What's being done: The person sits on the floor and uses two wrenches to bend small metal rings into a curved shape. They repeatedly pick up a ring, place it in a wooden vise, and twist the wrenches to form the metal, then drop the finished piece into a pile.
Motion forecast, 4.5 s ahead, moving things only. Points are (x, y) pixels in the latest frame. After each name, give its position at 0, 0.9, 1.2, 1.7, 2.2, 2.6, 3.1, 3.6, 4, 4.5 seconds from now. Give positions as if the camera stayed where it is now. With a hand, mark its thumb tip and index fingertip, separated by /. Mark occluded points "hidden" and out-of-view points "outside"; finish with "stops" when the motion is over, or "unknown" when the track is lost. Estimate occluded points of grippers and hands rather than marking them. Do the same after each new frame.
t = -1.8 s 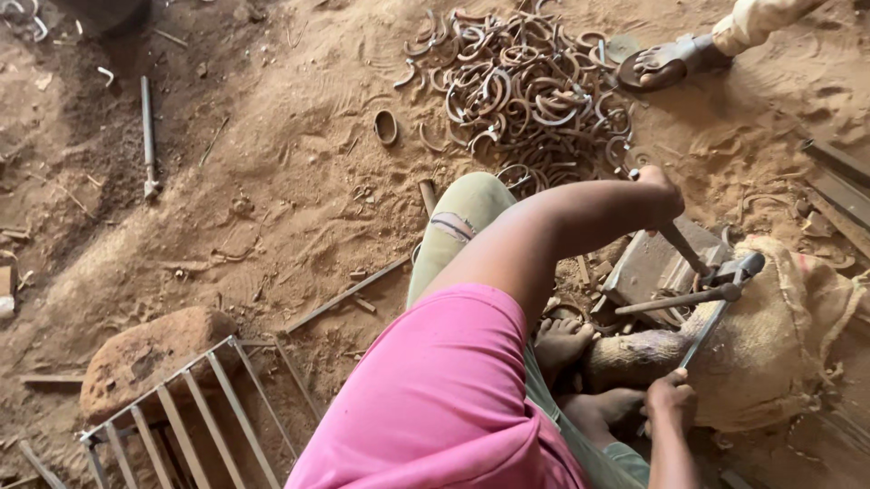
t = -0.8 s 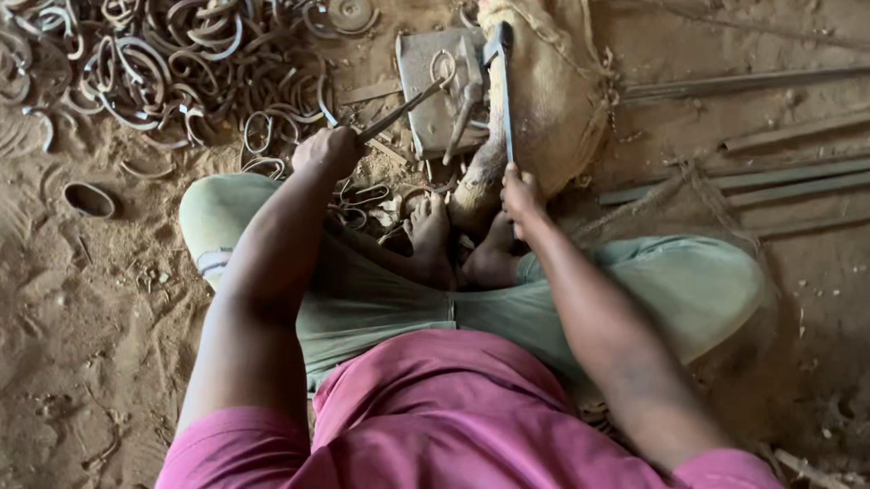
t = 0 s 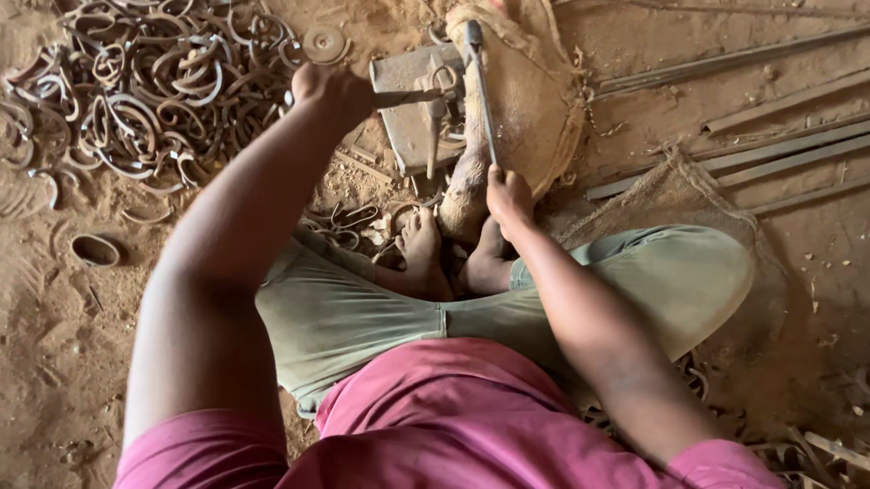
long metal tongs: (387, 99) (389, 77) (363, 110) (387, 157) (388, 150) (389, 145) (391, 154) (394, 146) (399, 151) (401, 151)
metal-handled hammer: (485, 106) (481, 113) (474, 115) (477, 114) (477, 121) (476, 112) (465, 117) (472, 112) (471, 117) (472, 122)
left hand: (366, 104)/(354, 104) (344, 53)/(354, 43) (320, 126)/(342, 115) (364, 194)/(376, 169) (360, 193)/(370, 157) (365, 184)/(364, 165) (370, 197)/(370, 185) (373, 179)/(361, 197) (380, 183)/(366, 202) (381, 184)/(367, 206)
right hand: (493, 164)/(495, 182) (487, 171)/(494, 181) (476, 166)/(486, 177) (483, 173)/(493, 183) (477, 181)/(492, 191) (475, 177)/(488, 191) (470, 182)/(482, 191) (473, 179)/(481, 193) (478, 177)/(488, 188) (483, 182)/(492, 199)

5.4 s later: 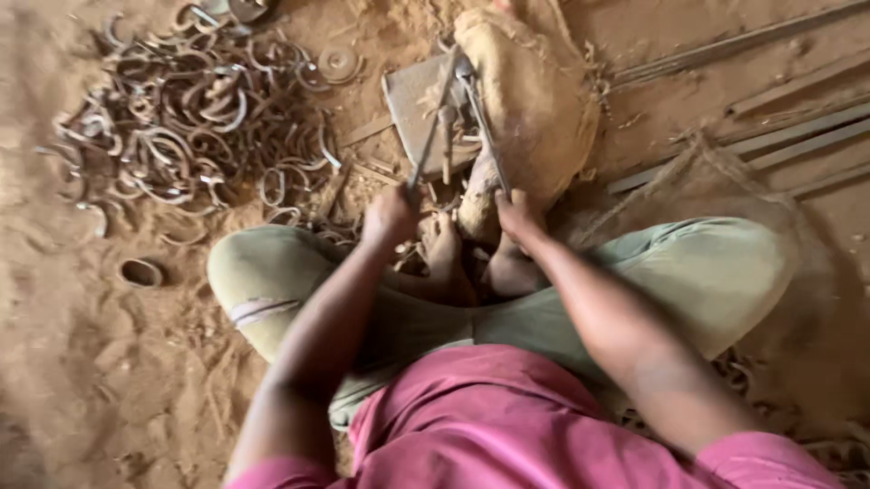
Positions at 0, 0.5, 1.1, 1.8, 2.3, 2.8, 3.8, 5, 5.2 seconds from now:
long metal tongs: (424, 153) (408, 158) (375, 153) (375, 174) (375, 174) (374, 175) (349, 72) (462, 126) (470, 135)
metal-handled hammer: (485, 136) (497, 136) (500, 189) (499, 213) (483, 171) (476, 172) (510, 217) stops
small rusty metal ring: hidden hidden hidden hidden hidden hidden (565, 104) (566, 57) (586, 67)
left hand: (422, 190)/(411, 196) (405, 206)/(396, 213) (384, 152)/(381, 157) (374, 40)/(379, 28) (438, 227)/(444, 230) (387, 202)/(378, 197) (369, 130)/(362, 106) (423, 181)/(428, 149) (431, 189)/(435, 161)
right hand: (498, 185)/(503, 184) (516, 183)/(516, 200) (525, 232)/(544, 227) (528, 255)/(546, 241) (482, 236)/(472, 207) (497, 207)/(495, 204) (587, 105)/(572, 98) (591, 38)/(577, 30) (593, 55)/(565, 43)

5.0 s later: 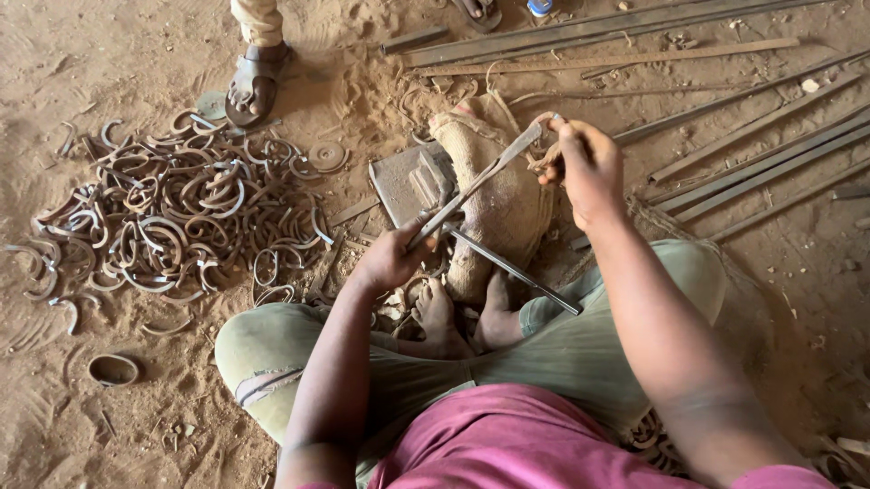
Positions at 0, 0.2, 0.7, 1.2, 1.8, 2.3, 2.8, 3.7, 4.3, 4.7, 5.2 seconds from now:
long metal tongs: (462, 197) (469, 204) (481, 229) (395, 191) (398, 229) (417, 222) (424, 234) (426, 235) (406, 200) (406, 223) (418, 227)
metal-handled hammer: (513, 269) (513, 269) (513, 269) (475, 250) (509, 156) (465, 191) (465, 199) stops
small rusty metal ring: (544, 141) (559, 148) (557, 162) (444, 140) (430, 175) (437, 173) (438, 179) (439, 177) (427, 166) (420, 159) (440, 170)
left hand: (430, 244)/(432, 218) (438, 251)/(437, 228) (429, 304)/(426, 308) (369, 231)/(353, 250) (390, 284)/(388, 271) (417, 266)/(403, 290) (429, 278)/(411, 287) (435, 283)/(422, 288) (417, 257)/(410, 263) (414, 275)/(404, 276) (410, 284)/(395, 248)
right hand: (563, 127)/(550, 123) (566, 139)/(540, 132) (586, 146)/(544, 150) (502, 282)/(515, 281) (531, 221)/(523, 233) (492, 241)/(497, 256) (489, 248)/(497, 263) (485, 253)/(493, 271) (491, 249)/(499, 261) (491, 247)/(498, 259) (488, 250)/(494, 269)

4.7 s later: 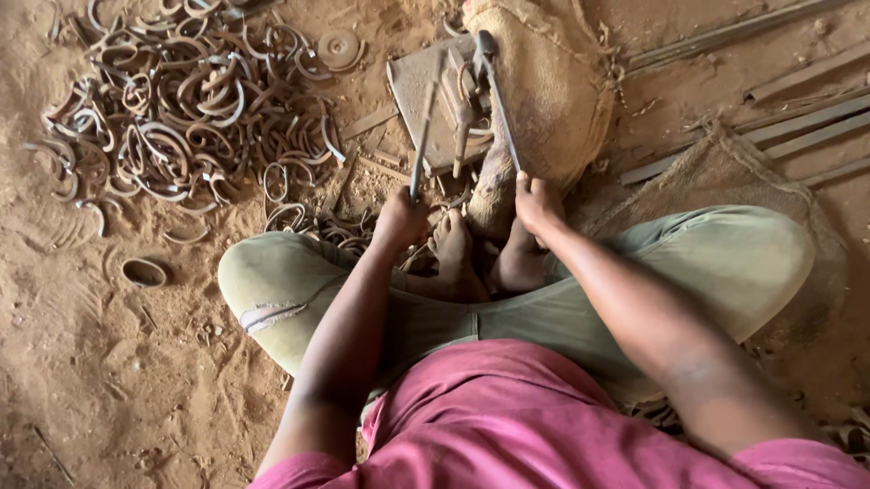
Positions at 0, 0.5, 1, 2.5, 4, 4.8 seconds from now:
long metal tongs: (423, 140) (435, 147) (433, 133) (423, 133) (446, 146) (439, 153)
small rusty metal ring: (443, 57) (467, 74) (470, 65) (463, 60) (459, 75) (460, 88)
left hand: (428, 201)/(418, 200) (423, 211)/(409, 168) (408, 206)/(409, 161) (418, 183)/(404, 178) (448, 175)/(438, 204) (440, 196)/(425, 211)
right hand: (520, 173)/(529, 184) (517, 175)/(522, 196) (516, 175)/(522, 196) (500, 155)/(508, 158) (507, 163)/(520, 165) (517, 175)/(521, 186)

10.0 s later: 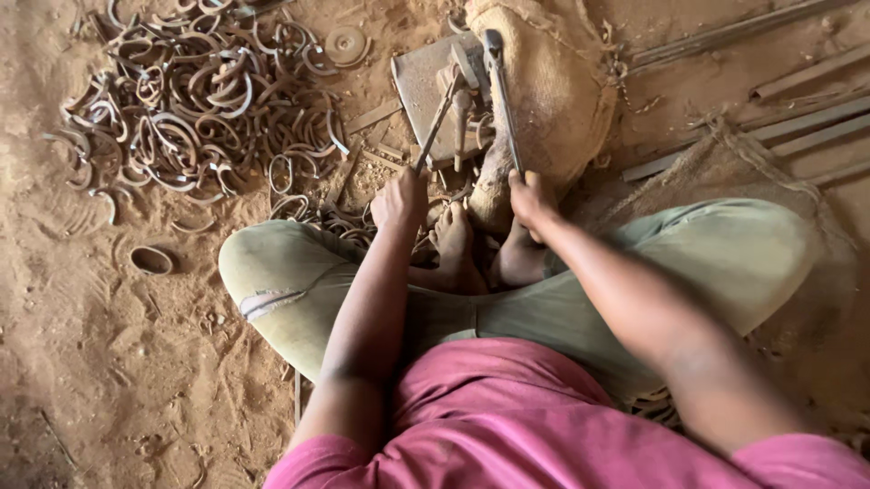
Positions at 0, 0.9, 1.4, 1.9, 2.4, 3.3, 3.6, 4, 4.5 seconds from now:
long metal tongs: (435, 128) (356, 140) (435, 153) (423, 161) stops
metal-handled hammer: (507, 111) (517, 117) (509, 133) (510, 133) (503, 143) (499, 133) (497, 127) (505, 115) (487, 153)
left hand: (427, 176)/(414, 188) (407, 148)/(396, 145) (485, 195)/(452, 169) (401, 150)/(397, 154) (353, 196)/(345, 195) (324, 183)/(321, 189) (330, 182)/(329, 189) (381, 129)/(385, 136) (471, 182)/(476, 184)
right hand: (512, 166)/(522, 170) (527, 161)/(537, 171) (524, 171)/(535, 182) (524, 186)/(542, 188) (510, 194)/(530, 196) (510, 196)/(531, 197) (508, 192)/(529, 193) (537, 175)/(555, 162) (512, 166)/(506, 167)

